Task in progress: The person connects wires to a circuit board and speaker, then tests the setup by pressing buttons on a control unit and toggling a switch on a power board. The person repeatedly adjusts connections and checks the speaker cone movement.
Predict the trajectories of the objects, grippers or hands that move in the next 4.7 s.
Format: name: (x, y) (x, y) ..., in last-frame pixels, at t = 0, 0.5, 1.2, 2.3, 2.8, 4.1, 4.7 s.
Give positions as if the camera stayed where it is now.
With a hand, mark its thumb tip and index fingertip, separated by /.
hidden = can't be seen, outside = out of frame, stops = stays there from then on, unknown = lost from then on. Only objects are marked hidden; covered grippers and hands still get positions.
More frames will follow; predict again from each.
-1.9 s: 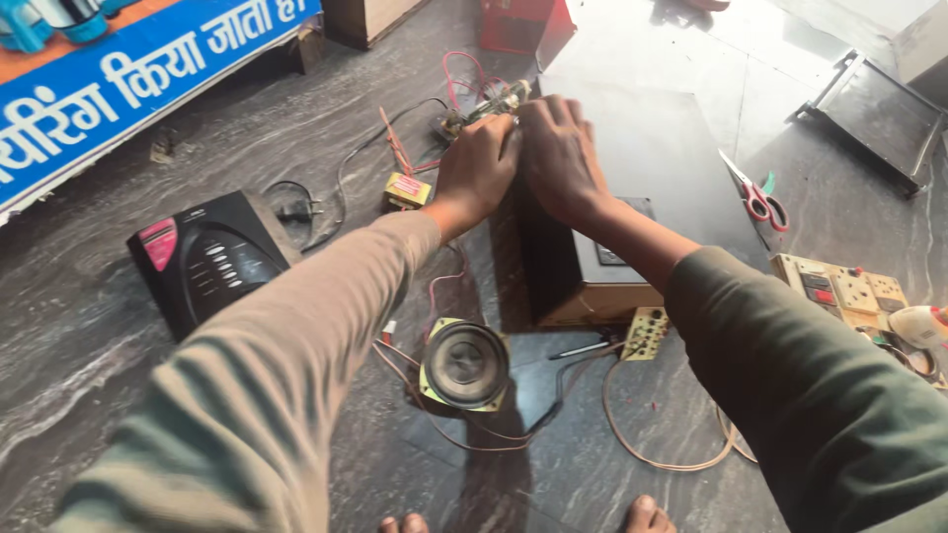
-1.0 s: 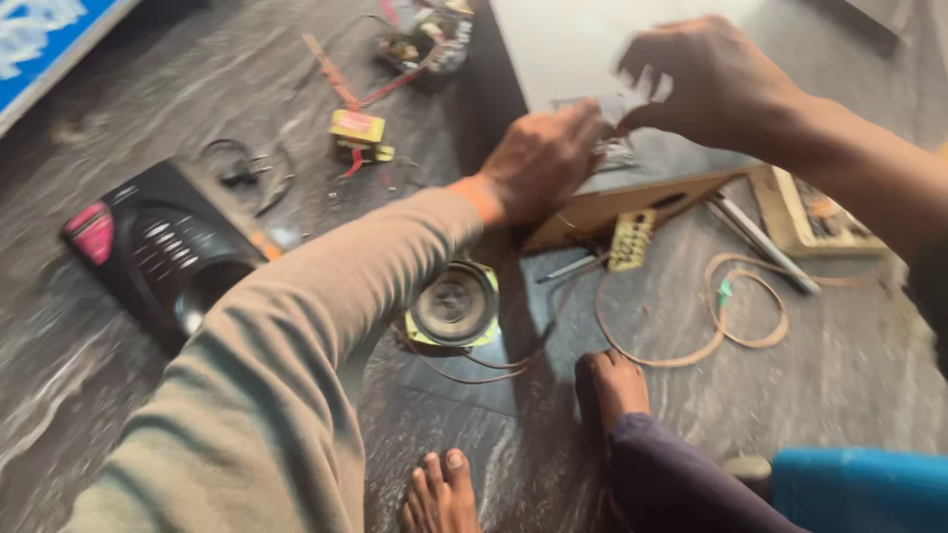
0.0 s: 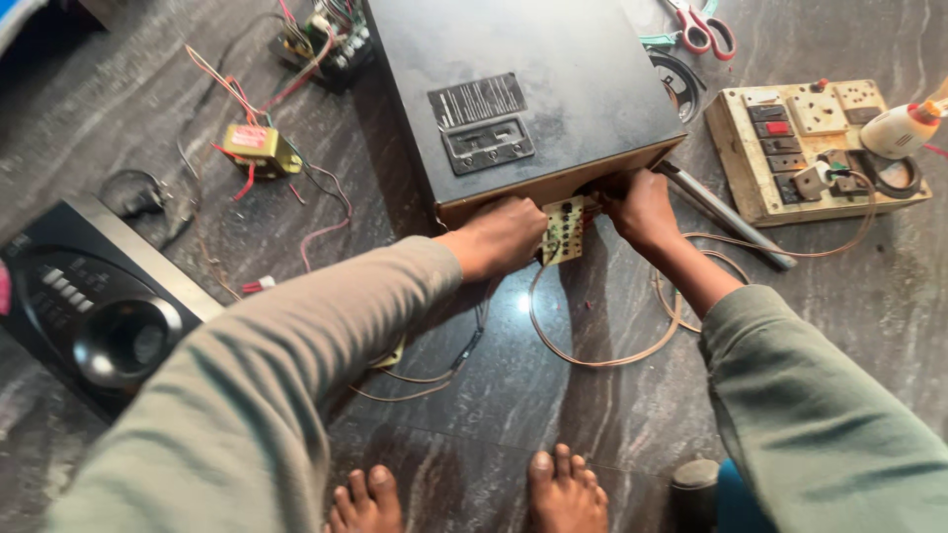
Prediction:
small yellow circuit board: (563, 231) (538, 216) stops
left hand: (532, 241)/(524, 245) (495, 207)/(489, 214) (503, 206)/(511, 212) (498, 203)/(506, 210) (496, 204)/(508, 210) (505, 201)/(517, 202) (511, 197)/(513, 199)
right hand: (600, 192)/(601, 187) (567, 175)/(562, 166) (580, 192)/(572, 190) (548, 203)/(567, 195) (547, 203)/(564, 198) (549, 197)/(567, 193) (553, 195)/(566, 188)

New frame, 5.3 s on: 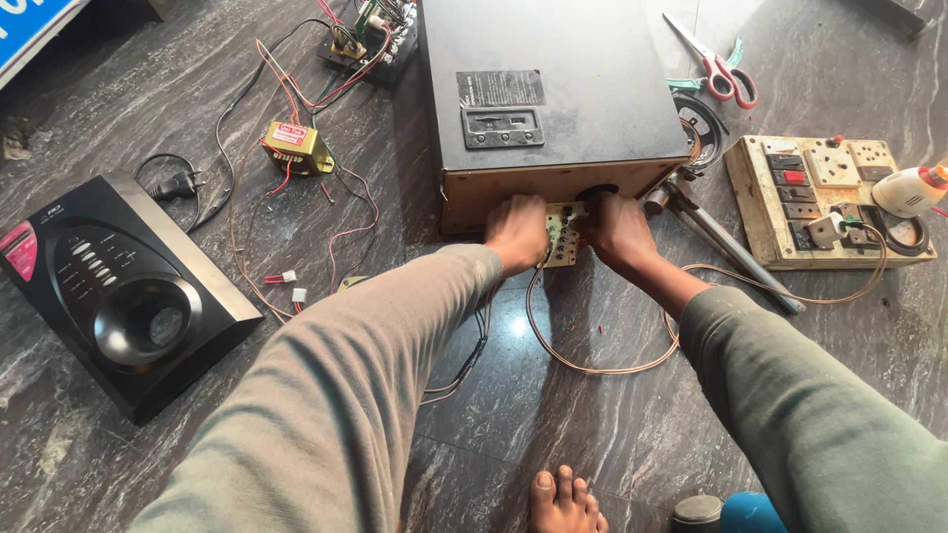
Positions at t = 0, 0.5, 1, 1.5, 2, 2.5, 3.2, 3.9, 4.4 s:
left hand: (527, 231)/(529, 231) (529, 232)/(529, 230) (524, 222)/(526, 219) (537, 214)/(536, 212) (542, 223)/(540, 214) (538, 219)/(537, 211) stops

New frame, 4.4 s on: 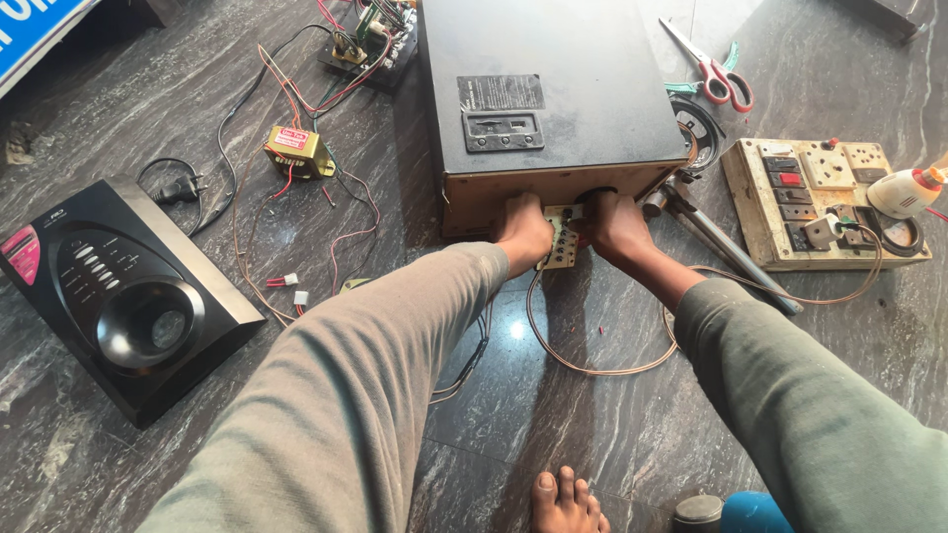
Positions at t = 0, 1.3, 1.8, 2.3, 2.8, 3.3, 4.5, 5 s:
small yellow circuit board: (560, 237) (563, 234) (559, 234) (562, 231) (564, 232) (563, 235) (553, 238) (483, 261)
left hand: (535, 221)/(535, 211) (549, 209)/(548, 204) (548, 218)/(550, 212) (558, 219)/(558, 207) (559, 204)/(560, 189) (558, 205)/(550, 201) (508, 253)/(509, 248) (290, 103)/(285, 77)
right hand: (572, 222)/(579, 221) (582, 221)/(586, 213) (582, 216)/(589, 199) (582, 212)/(590, 197) (580, 208)/(588, 201) (581, 219)/(590, 205) (570, 227)/(597, 234) (422, 230)/(449, 230)

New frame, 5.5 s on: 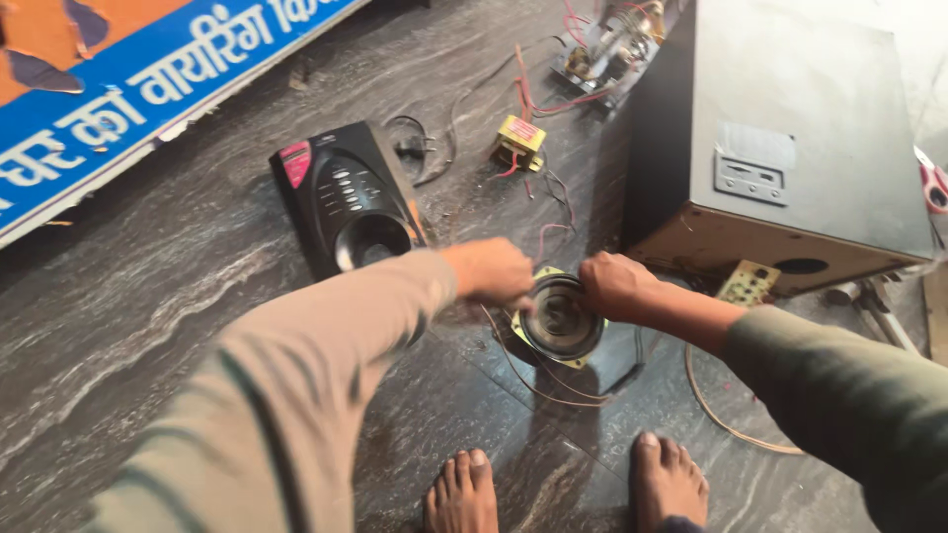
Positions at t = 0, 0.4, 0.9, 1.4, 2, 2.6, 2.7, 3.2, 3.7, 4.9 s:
small yellow circuit board: (748, 284) (748, 284) (748, 284) (748, 284) (748, 284) (744, 300) (744, 300) (738, 299) (730, 299) (745, 294)
round speaker driver with yellow-green frame: (560, 317) (560, 317) (548, 323) (557, 295) (597, 292) (589, 286) (585, 286) (581, 282) (582, 283) (592, 279)
left hand: (528, 314)/(502, 289) (531, 277)/(499, 285) (515, 309)/(487, 299) (539, 285)/(508, 245) (581, 290)/(548, 250) (565, 285)/(535, 252) (559, 282)/(530, 249) (553, 281)/(527, 249) (558, 282)/(532, 249) (550, 269)/(541, 246)
right hand: (572, 301)/(597, 292) (579, 278)/(608, 268) (577, 327)/(547, 305) (586, 322)/(553, 289) (661, 370)/(653, 341) (744, 304)/(765, 299) (741, 293)/(758, 283) (727, 290)/(740, 297) (726, 290)/(742, 293) (577, 345)/(577, 287)

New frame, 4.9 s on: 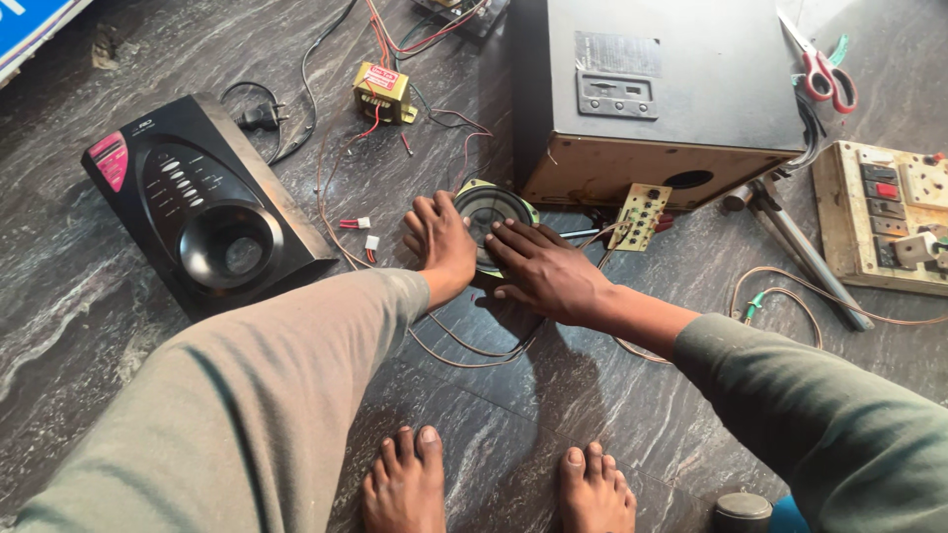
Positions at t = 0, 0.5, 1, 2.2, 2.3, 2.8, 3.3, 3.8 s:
round speaker driver with yellow-green frame: (490, 227) (492, 225) (491, 225) (484, 229) (485, 228) (478, 226) (486, 215) (460, 217)
left hand: (465, 221)/(451, 199) (466, 222)/(450, 200) (467, 221)/(446, 206) (466, 213)/(456, 194) (463, 210)/(460, 191) (461, 196)/(465, 181) (469, 203)/(458, 170) (442, 208)/(429, 178)
right hand: (498, 295)/(489, 235) (492, 292)/(483, 235) (497, 299)/(477, 232) (480, 266)/(473, 218) (479, 277)/(471, 225) (480, 284)/(465, 219) (493, 284)/(463, 225) (485, 284)/(450, 224)

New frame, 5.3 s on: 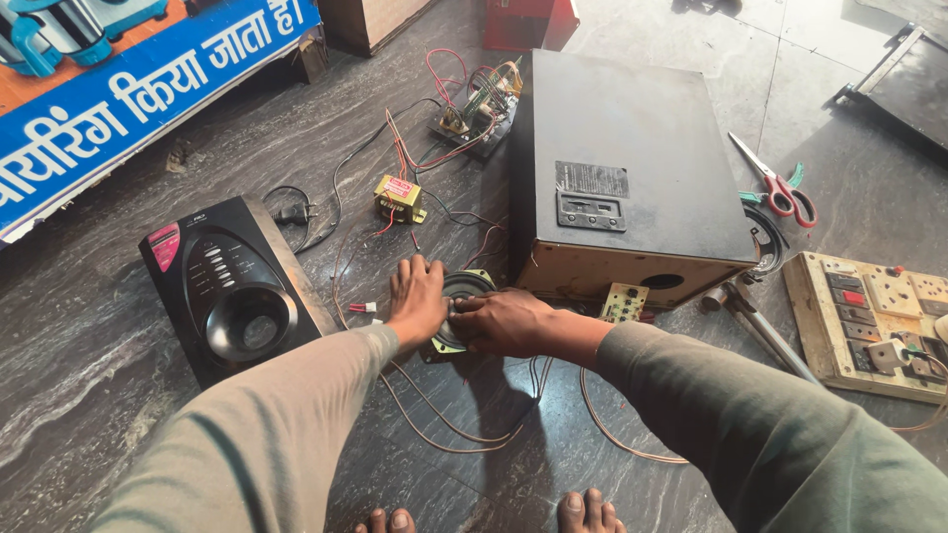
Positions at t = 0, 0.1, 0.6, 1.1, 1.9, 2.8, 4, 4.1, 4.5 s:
beige power board with bulb: (874, 326) (874, 326) (874, 326) (874, 326) (874, 326) (874, 326) (872, 329) (876, 329) (907, 325)
white plug with copper cord: (886, 355) (886, 355) (886, 355) (886, 355) hidden (880, 389) hidden hidden hidden
left hand: (447, 300)/(442, 272) (447, 300)/(442, 275) (446, 303)/(438, 279) (497, 319)/(524, 293) (717, 329)/(743, 323) (789, 426)/(828, 412) (778, 321)/(801, 277) (776, 309)/(796, 283) (681, 201)/(684, 178)
right hand: (475, 352)/(450, 325) (476, 353)/(451, 323) (465, 356)/(454, 328) (510, 362)/(499, 335) (873, 340)/(858, 315) (856, 390)/(890, 390) (838, 293)/(836, 286) (823, 264)/(821, 260) (725, 168)/(737, 181)

